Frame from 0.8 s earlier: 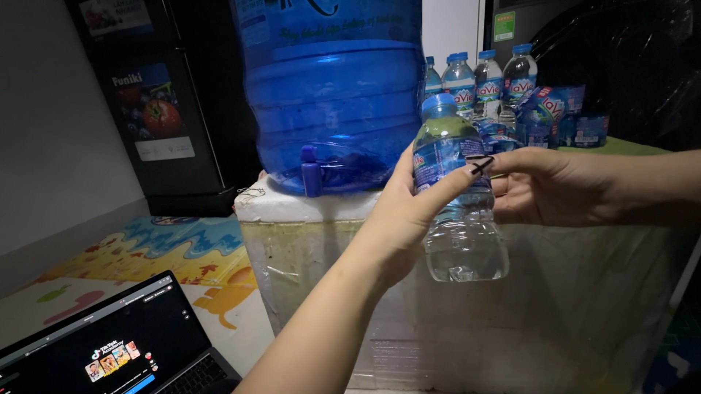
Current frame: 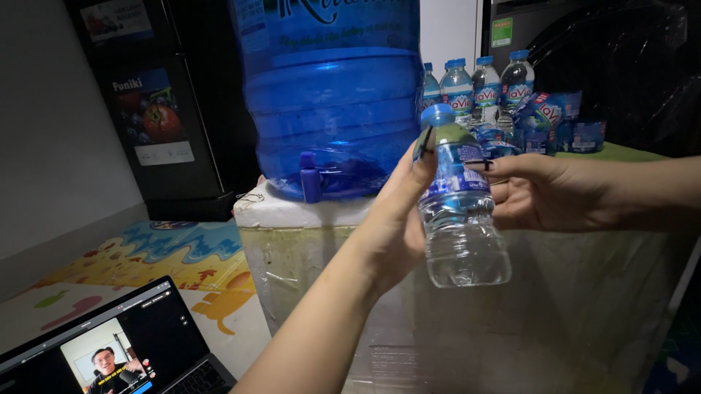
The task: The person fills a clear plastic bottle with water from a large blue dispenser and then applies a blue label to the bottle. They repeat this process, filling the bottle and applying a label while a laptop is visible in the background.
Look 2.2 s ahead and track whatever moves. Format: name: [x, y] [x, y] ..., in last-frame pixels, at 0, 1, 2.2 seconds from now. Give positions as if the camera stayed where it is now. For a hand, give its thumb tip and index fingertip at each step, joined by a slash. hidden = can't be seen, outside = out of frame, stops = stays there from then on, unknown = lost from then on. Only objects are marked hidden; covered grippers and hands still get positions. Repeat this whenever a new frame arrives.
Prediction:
clear plastic bottle with blue cap and label: [458, 199] [460, 189] [450, 179]
left hand: [432, 157]/[458, 126] [491, 208]/[407, 140] [509, 242]/[436, 181]
right hand: [481, 176]/[461, 183] [490, 160]/[469, 168] [500, 88]/[469, 103]

